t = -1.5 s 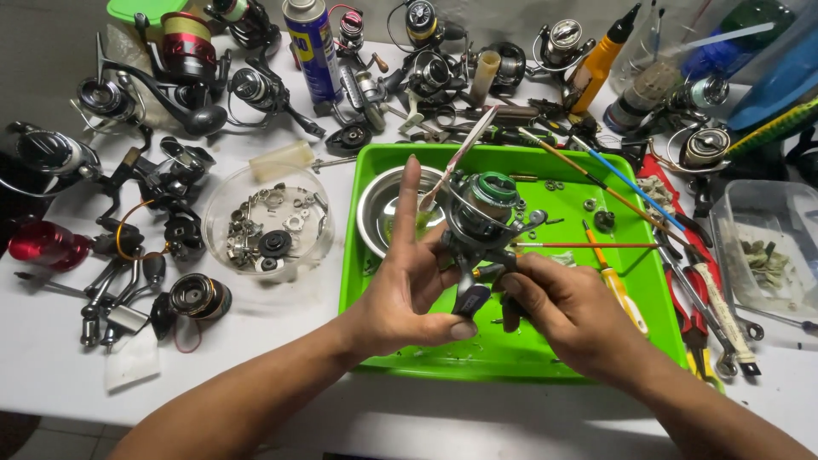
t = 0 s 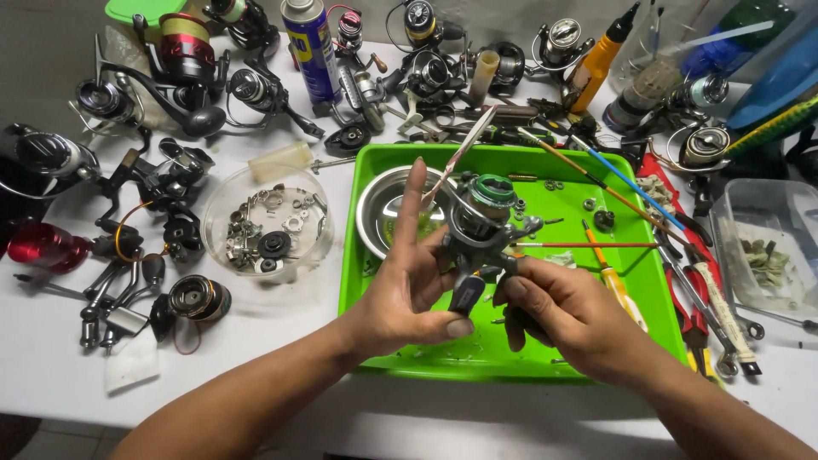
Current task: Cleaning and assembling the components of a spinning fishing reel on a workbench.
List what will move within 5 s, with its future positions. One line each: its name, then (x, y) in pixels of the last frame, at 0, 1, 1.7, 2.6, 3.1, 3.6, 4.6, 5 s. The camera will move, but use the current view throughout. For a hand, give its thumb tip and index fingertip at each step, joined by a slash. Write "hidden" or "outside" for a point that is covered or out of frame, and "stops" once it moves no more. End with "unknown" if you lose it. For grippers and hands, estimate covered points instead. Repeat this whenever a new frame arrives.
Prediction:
left hand: (466, 321)/(419, 164) (468, 323)/(423, 166) (464, 317)/(424, 166) (472, 309)/(464, 190) (500, 321)/(460, 193) (502, 330)/(469, 223) (447, 250)/(467, 215) (471, 261)/(469, 221)
right hand: (512, 287)/(498, 308) (510, 286)/(501, 311) (508, 282)/(512, 288) (542, 268)/(585, 206) (561, 274)/(547, 267) (516, 313)/(503, 304) (539, 295)/(524, 283) (531, 304)/(513, 293)

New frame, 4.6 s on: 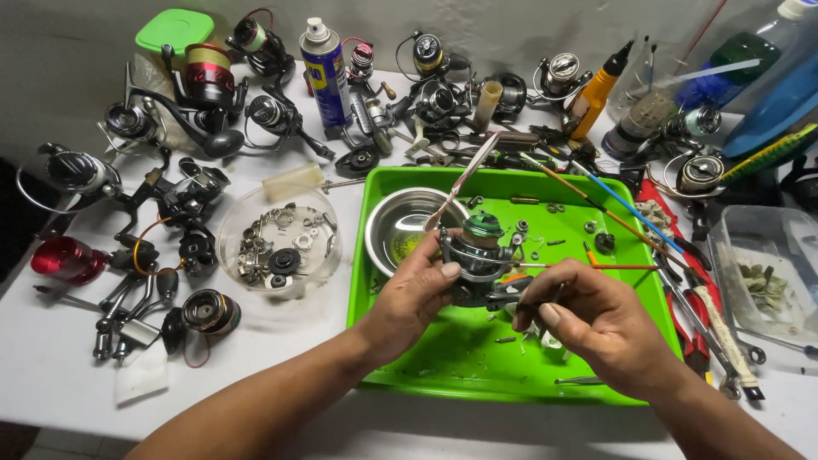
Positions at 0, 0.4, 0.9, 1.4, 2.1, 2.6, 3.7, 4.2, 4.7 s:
spinning reel with green spool: (478, 256) (486, 246) (522, 216) (517, 207) (514, 214) (511, 212) (508, 192) (509, 183) (467, 135)
black and silver spinning reel: (274, 116) (274, 116) (276, 116) (277, 116) (295, 110) (297, 100) (298, 94) (288, 88) (288, 88)
left hand: (454, 268)/(472, 235) (477, 279)/(475, 241) (361, 127)/(347, 92) (291, 128)/(281, 108) (290, 117)/(308, 101) (282, 96)/(305, 93) (271, 103)/(277, 88) (310, 168)/(309, 140) (318, 166)/(322, 133)
right hand: (543, 313)/(528, 302) (535, 321)/(517, 311) (558, 290)/(541, 272) (554, 282)/(538, 270) (549, 290)/(530, 280) (542, 288)/(525, 280) (535, 272)/(522, 263) (535, 263)/(520, 253) (499, 216)/(483, 207)

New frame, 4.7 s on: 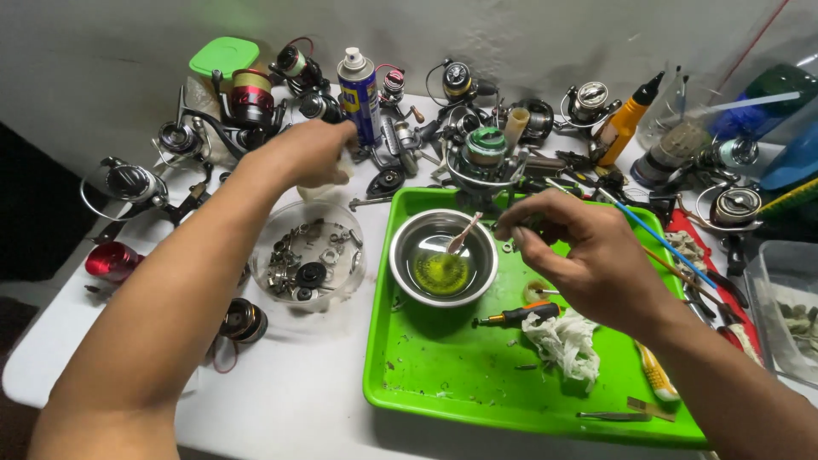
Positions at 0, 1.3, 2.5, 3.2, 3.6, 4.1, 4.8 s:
spinning reel with green spool: (483, 164) (284, 143) (270, 149) (297, 156) stops
translucent plastic tube: (322, 188) (196, 139) (203, 153) (253, 162) (337, 175) (411, 180) (480, 255)
left hand: (343, 182)/(349, 151) (181, 141)/(84, 91) (182, 152)/(110, 109) (241, 160)/(182, 120) (336, 179)/(298, 125) (407, 176)/(379, 114) (484, 263)/(488, 238)
right hand: (516, 239)/(501, 229) (291, 178)/(287, 177) (278, 192)/(278, 197) (335, 188)/(335, 174) (505, 227)/(488, 199) (596, 257)/(574, 231) (571, 275)/(551, 251)

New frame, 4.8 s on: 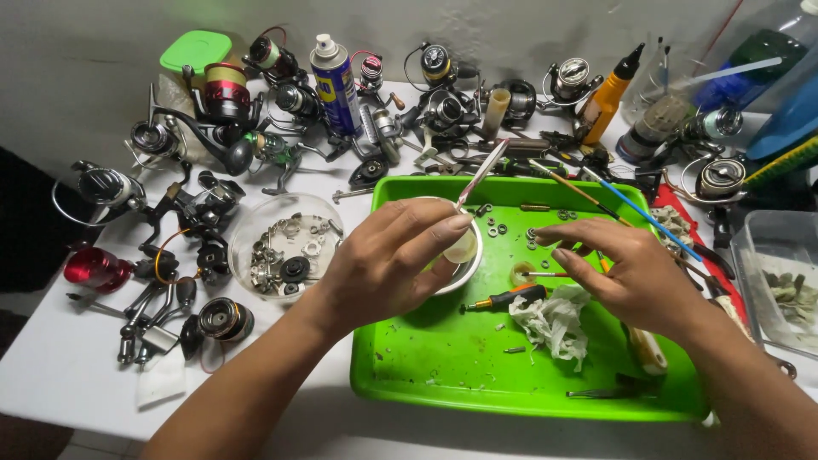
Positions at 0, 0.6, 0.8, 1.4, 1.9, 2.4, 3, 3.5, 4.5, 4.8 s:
spinning reel with green spool: (274, 151) (274, 151) (274, 151) (274, 151) (274, 151) (274, 151) (274, 151) (275, 153) (312, 153) (316, 145)
translucent plastic tube: (458, 243) (400, 242) (398, 244) (404, 245) (379, 232) (285, 212) (340, 318) stops
crumpled white tissue: (552, 322) (552, 322) (543, 317) (627, 317) (607, 348) (607, 363) stops
black and orange screwdriver: (510, 299) (510, 299) (510, 299) (510, 299) (510, 299) (503, 299) (573, 278) (555, 252) (569, 246) (567, 246)
left hand: (464, 251)/(464, 225) (410, 257)/(382, 180) (410, 261)/(381, 185) (414, 271)/(390, 195) (386, 254)/(360, 180) (296, 221)/(241, 150) (352, 279)/(343, 236) (276, 157)/(268, 120) (304, 168)/(312, 140) (311, 162)/(324, 122)
right hand: (555, 258)/(535, 235) (574, 302)/(575, 275) (543, 342)/(564, 291) (666, 325)/(636, 295) (601, 344)/(608, 308) (506, 313)/(512, 293) (566, 296)/(561, 274) (542, 267)/(541, 249) (551, 255)/(551, 240) (550, 255)/(550, 239)

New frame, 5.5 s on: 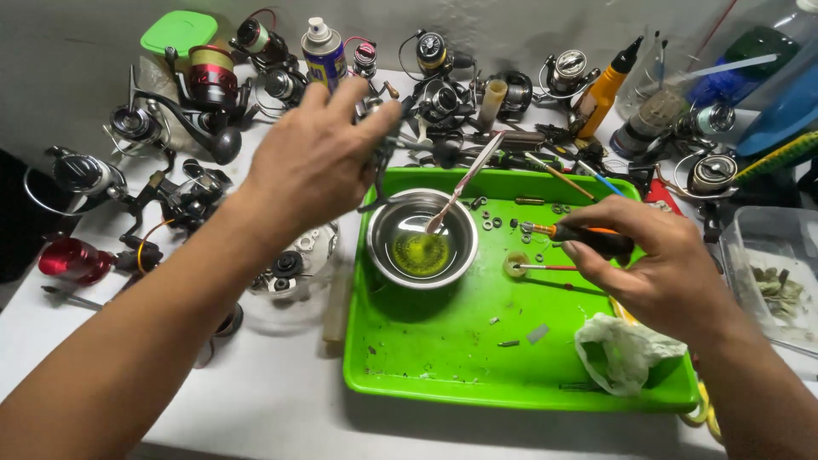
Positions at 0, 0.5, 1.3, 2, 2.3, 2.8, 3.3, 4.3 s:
spinning reel with green spool: (378, 151) (408, 211) (404, 237) (392, 256) (400, 268) (413, 278) (448, 299) (435, 326)
black and orange screwdriver: (588, 236) (569, 251) (510, 246) (465, 256) (470, 271) (526, 289) (541, 251) (541, 251)
orange oil bottle with black nozzle: (603, 92) (603, 92) (603, 92) (603, 92) (603, 92) (603, 92) (603, 92) (658, 117)
left hand: (379, 152)/(394, 102) (391, 218)/(425, 182) (388, 244)/(401, 227) (380, 256)/(376, 268) (379, 271)/(382, 279) (414, 299)/(447, 246) (452, 321)/(480, 263) (438, 352)/(462, 292)
right hand: (568, 250)/(565, 227) (579, 262)/(583, 232) (548, 256)/(536, 237) (527, 244)/(532, 252) (533, 258)/(533, 264) (549, 301)/(549, 293) (614, 114)/(635, 113) (645, 126)/(677, 102)

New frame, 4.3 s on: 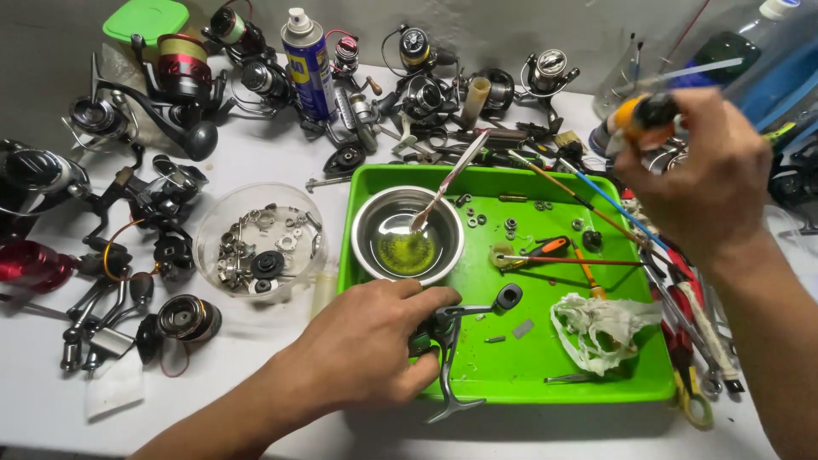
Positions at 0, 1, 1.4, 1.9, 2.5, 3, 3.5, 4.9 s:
orange oil bottle with black nozzle: (643, 121) (594, 214) (599, 208) (600, 202) (601, 200) (603, 199) (581, 221) (602, 83)
right hand: (630, 130)/(660, 107) (590, 229)/(583, 209) (590, 218)/(586, 200) (592, 208)/(591, 196) (590, 212)/(590, 193) (589, 213)/(592, 193) (583, 224)/(581, 198) (588, 88)/(613, 73)

